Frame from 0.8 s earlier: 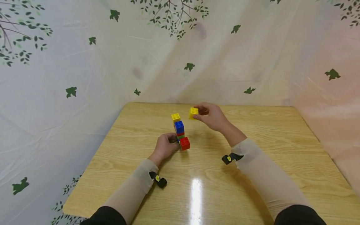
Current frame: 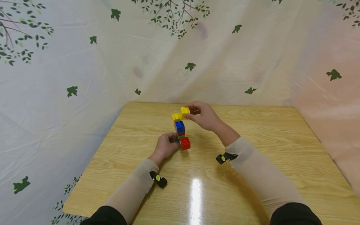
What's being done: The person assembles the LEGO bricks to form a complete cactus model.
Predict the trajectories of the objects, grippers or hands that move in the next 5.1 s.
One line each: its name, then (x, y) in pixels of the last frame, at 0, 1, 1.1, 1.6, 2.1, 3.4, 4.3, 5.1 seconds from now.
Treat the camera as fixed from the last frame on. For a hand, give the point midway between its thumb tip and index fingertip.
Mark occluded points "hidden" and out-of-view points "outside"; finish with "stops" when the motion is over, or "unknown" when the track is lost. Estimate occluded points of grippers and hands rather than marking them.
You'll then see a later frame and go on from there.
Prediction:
yellow square LEGO brick: (185, 112) (179, 120) (179, 120) (179, 121) (179, 121) (184, 121) (195, 121) (197, 122)
multicolored LEGO cactus model: (181, 134) (181, 135) (181, 135) (181, 135) (181, 135) (185, 134) (195, 135) (196, 135)
left hand: (181, 141) (181, 141) (181, 141) (181, 141) (181, 140) (188, 142) (194, 142) (186, 128)
right hand: (185, 112) (178, 118) (178, 118) (179, 119) (179, 119) (198, 139) (207, 137) (210, 136)

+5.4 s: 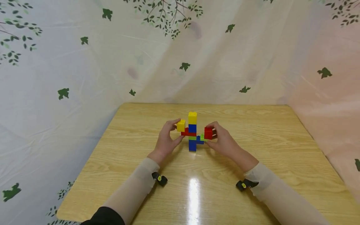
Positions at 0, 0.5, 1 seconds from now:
yellow square LEGO brick: (192, 118) (195, 124) (196, 132)
multicolored LEGO cactus model: (193, 136) (195, 142) (196, 149)
left hand: (183, 128) (185, 134) (187, 141)
right hand: (207, 135) (208, 142) (209, 150)

